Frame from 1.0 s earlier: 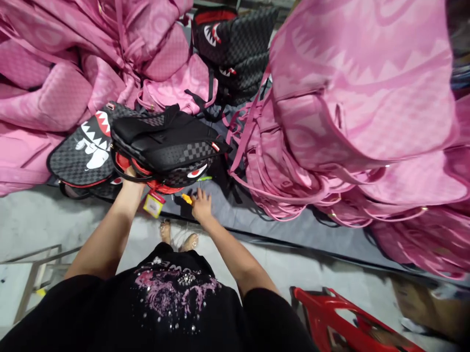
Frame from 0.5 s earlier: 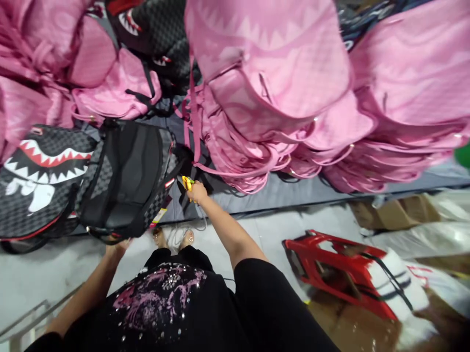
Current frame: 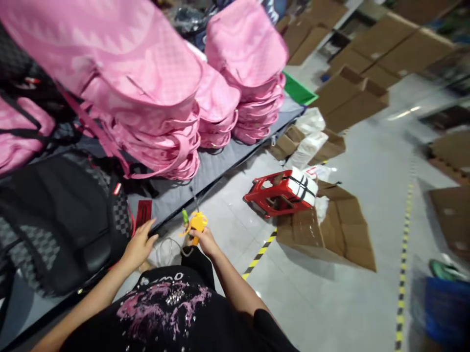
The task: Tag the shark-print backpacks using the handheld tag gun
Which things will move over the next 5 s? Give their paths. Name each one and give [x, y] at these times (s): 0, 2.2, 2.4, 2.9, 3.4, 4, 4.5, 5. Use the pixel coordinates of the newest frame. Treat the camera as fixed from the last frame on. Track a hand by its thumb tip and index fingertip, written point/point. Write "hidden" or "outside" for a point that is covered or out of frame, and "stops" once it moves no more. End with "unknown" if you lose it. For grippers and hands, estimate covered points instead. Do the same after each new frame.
yellow handheld gun tool: [197, 224] hidden hidden hidden [176, 187] [64, 184] [23, 217] [89, 204]
black checkered shark backpack: [62, 223] [62, 223] [62, 223] [62, 223] [87, 217] [95, 216] [104, 213] [79, 222]
left hand: [158, 239]/[163, 232] [383, 60]/[387, 59] unknown

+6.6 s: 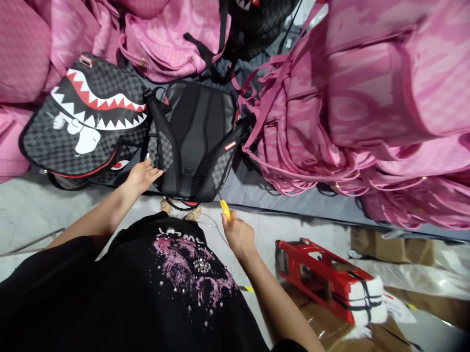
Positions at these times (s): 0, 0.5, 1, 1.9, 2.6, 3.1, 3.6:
yellow handheld gun tool: [225, 210] [213, 206] [214, 204] [226, 203] [199, 222] [203, 223] [217, 228]
black checkered shark backpack: [194, 142] [194, 143] [203, 135] [203, 135] [200, 137] [203, 142] [193, 152]
left hand: [150, 163]/[153, 164] [158, 162]/[163, 164] [161, 150]/[176, 153] [156, 149]/[179, 155] [170, 158]/[180, 161] [197, 180]/[205, 169] [207, 228]/[204, 224]
right hand: [223, 217]/[229, 219] [209, 210]/[216, 206] [211, 206]/[217, 200] [223, 207]/[225, 209] [197, 227]/[198, 228] [202, 226]/[201, 224] [215, 234]/[213, 227]

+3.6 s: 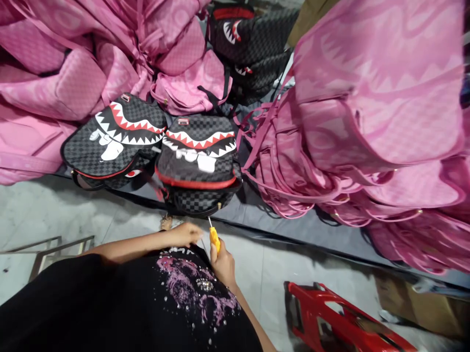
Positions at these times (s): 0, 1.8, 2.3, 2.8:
yellow handheld gun tool: [214, 239] hidden [227, 201] [217, 196]
black checkered shark backpack: [198, 161] [199, 152] [205, 156] [213, 156]
left hand: [205, 229]/[202, 227] [213, 143]/[207, 149] [217, 144]/[215, 148] [220, 144]/[218, 147]
right hand: [212, 243]/[211, 238] [232, 180]/[236, 183] [232, 200]/[220, 203] [228, 194]/[214, 199]

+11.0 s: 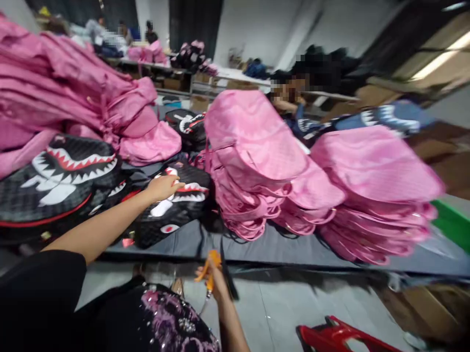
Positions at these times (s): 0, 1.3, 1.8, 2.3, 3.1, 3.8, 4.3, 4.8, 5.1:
yellow handheld gun tool: hidden [185, 255] [198, 256] [197, 221] [196, 221] [190, 211] [194, 214] [192, 213] [189, 215]
black checkered shark backpack: [173, 203] hidden [153, 206] [150, 204] [156, 201] stops

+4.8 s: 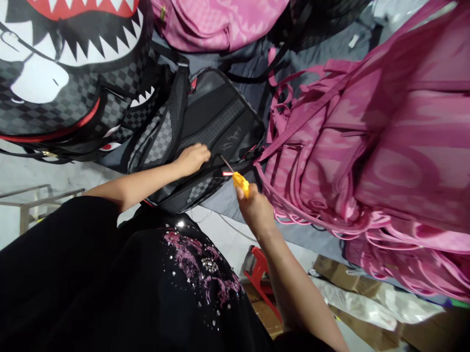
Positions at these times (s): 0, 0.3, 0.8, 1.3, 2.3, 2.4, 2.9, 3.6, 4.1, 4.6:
yellow handheld gun tool: [241, 184] [236, 187] [241, 189] [250, 175] [260, 175] [260, 163] [273, 146] [264, 163] [233, 188] [229, 180]
left hand: [207, 162]/[206, 165] [209, 152]/[211, 152] [210, 165]/[209, 167] [222, 145]/[221, 145] [216, 168]/[232, 161] [217, 154]/[231, 141] [223, 153]/[223, 138] [215, 161]/[214, 154] [230, 159]/[231, 154] [213, 150]/[215, 147]
right hand: [235, 192]/[243, 194] [234, 191]/[241, 193] [235, 197]/[243, 201] [248, 180]/[258, 180] [257, 178]/[264, 180] [254, 168]/[263, 170] [261, 156]/[278, 155] [260, 174]/[273, 168] [230, 197]/[232, 201] [235, 182]/[231, 196]

